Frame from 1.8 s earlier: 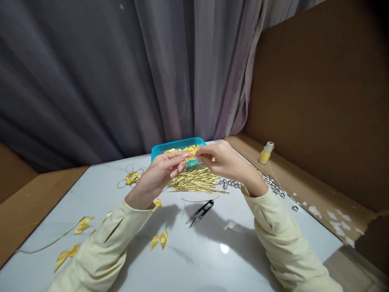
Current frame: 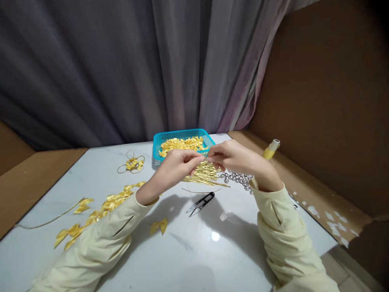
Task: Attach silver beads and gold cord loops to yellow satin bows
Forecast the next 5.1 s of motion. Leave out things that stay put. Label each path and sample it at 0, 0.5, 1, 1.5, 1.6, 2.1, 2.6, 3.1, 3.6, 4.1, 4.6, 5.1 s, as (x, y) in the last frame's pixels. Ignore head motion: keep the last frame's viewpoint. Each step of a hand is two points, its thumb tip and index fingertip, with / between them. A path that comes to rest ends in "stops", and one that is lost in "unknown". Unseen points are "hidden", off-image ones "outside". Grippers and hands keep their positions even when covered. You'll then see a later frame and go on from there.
thin gold cord with silver bead: (205, 158) (209, 158) (206, 162) (199, 154) (200, 152) (205, 149) (200, 149) (200, 152) (201, 162) (202, 165) (199, 158) (196, 153)
left hand: (205, 158)/(204, 171) (203, 156)/(206, 165) (207, 160)/(203, 169) (198, 148)/(203, 149) (198, 146)/(204, 147) (200, 147)/(198, 159) (201, 147)/(205, 151) (200, 149)/(202, 149) (197, 168)/(199, 178) (198, 170)/(198, 183) (200, 162)/(198, 173) (199, 145)/(203, 150)
right hand: (218, 160)/(217, 168) (221, 157)/(223, 164) (207, 167)/(214, 174) (208, 154)/(208, 164) (206, 153)/(205, 163) (214, 148)/(206, 142) (204, 149)/(204, 157) (205, 152)/(203, 161) (214, 167)/(218, 171) (215, 165)/(213, 173) (206, 161)/(204, 166) (198, 153)/(203, 163)

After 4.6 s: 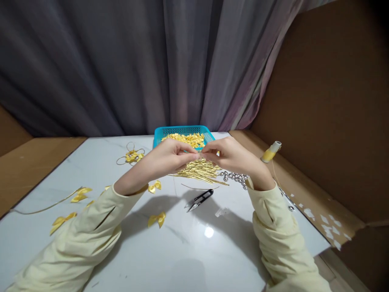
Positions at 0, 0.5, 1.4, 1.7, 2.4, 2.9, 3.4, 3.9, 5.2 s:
thin gold cord with silver bead: (201, 153) (198, 148) (199, 145) (200, 144) (195, 142) (199, 150) (196, 160) (196, 155) (198, 144)
left hand: (202, 158)/(199, 168) (202, 140)/(205, 146) (200, 140)/(202, 148) (199, 140)/(199, 149) (197, 136)/(197, 146) (198, 153)/(199, 164) (196, 165)/(187, 175) (195, 160)/(190, 172) (197, 142)/(200, 150)
right hand: (207, 157)/(205, 162) (200, 148)/(204, 159) (202, 149)/(212, 161) (201, 147)/(203, 135) (196, 145)/(197, 154) (209, 156)/(209, 162) (213, 165)/(202, 173) (211, 161)/(206, 164) (196, 148)/(205, 146)

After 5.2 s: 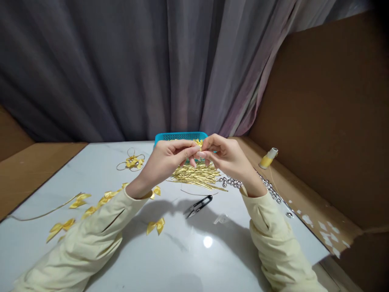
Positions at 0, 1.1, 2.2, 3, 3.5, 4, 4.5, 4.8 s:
thin gold cord with silver bead: (200, 152) (197, 151) (197, 145) (195, 148) (201, 155) (196, 167) (197, 171) (200, 160)
left hand: (199, 150)/(201, 157) (195, 146)/(197, 147) (195, 145)/(198, 151) (196, 142)/(187, 161) (201, 156)/(200, 170) (193, 174)/(192, 186) (196, 182)/(190, 188) (201, 161)/(192, 173)
right hand: (198, 155)/(206, 153) (198, 155)/(198, 148) (201, 148)/(194, 148) (201, 155)/(202, 167) (210, 163)/(212, 167) (213, 174)/(205, 179) (212, 175)/(207, 179) (205, 160)/(202, 164)

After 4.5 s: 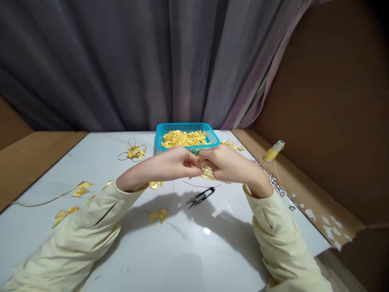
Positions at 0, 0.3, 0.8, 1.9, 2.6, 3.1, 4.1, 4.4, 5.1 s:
thin gold cord with silver bead: (199, 161) (203, 150) (199, 146) (202, 141) (201, 139) (200, 137) (199, 137) stops
left hand: (198, 173)/(192, 179) (204, 151)/(194, 164) (202, 144)/(196, 153) (202, 142)/(200, 152) (202, 135)/(204, 142) (201, 135)/(204, 136) (198, 135)/(198, 137) (198, 135)/(200, 137) (198, 134)/(200, 142)
right hand: (214, 166)/(209, 170) (208, 150)/(204, 154) (200, 148)/(206, 147) (203, 145)/(201, 149) (201, 138)/(207, 137) (201, 136)/(206, 134) (197, 138)/(206, 139) (197, 139)/(195, 140) (198, 139)/(199, 147)

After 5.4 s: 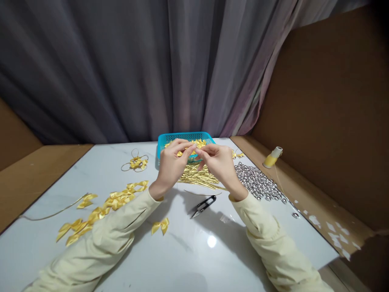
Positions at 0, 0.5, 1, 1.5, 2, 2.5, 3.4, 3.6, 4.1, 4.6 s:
thin gold cord with silver bead: (196, 148) (196, 149) (196, 149) (183, 158) (177, 170) (176, 173) (176, 172) (178, 169) stops
left hand: (196, 147)/(197, 149) (195, 147)/(197, 150) (194, 150)/(198, 152) (184, 157)/(186, 168) (177, 174)/(176, 185) (180, 176)/(174, 188) (179, 175)/(174, 187) (178, 171)/(177, 181) (176, 169)/(179, 174) (179, 169)/(178, 176)
right hand: (194, 148)/(196, 157) (195, 151)/(192, 151) (197, 149)/(192, 151) (186, 156)/(184, 157) (183, 171)/(173, 161) (185, 171)/(172, 174) (188, 173)/(170, 169) (185, 168)/(176, 163) (181, 172)/(176, 171) (182, 169)/(179, 172)

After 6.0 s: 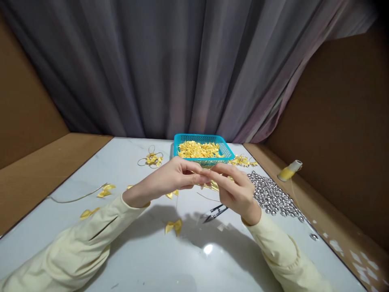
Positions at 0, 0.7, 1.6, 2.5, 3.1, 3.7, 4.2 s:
right hand: (221, 178)/(203, 174) (219, 173)/(208, 172) (220, 178)/(206, 177) (214, 178)/(209, 182) (213, 175)/(211, 178) (220, 176)/(213, 178) (221, 177)/(211, 176)

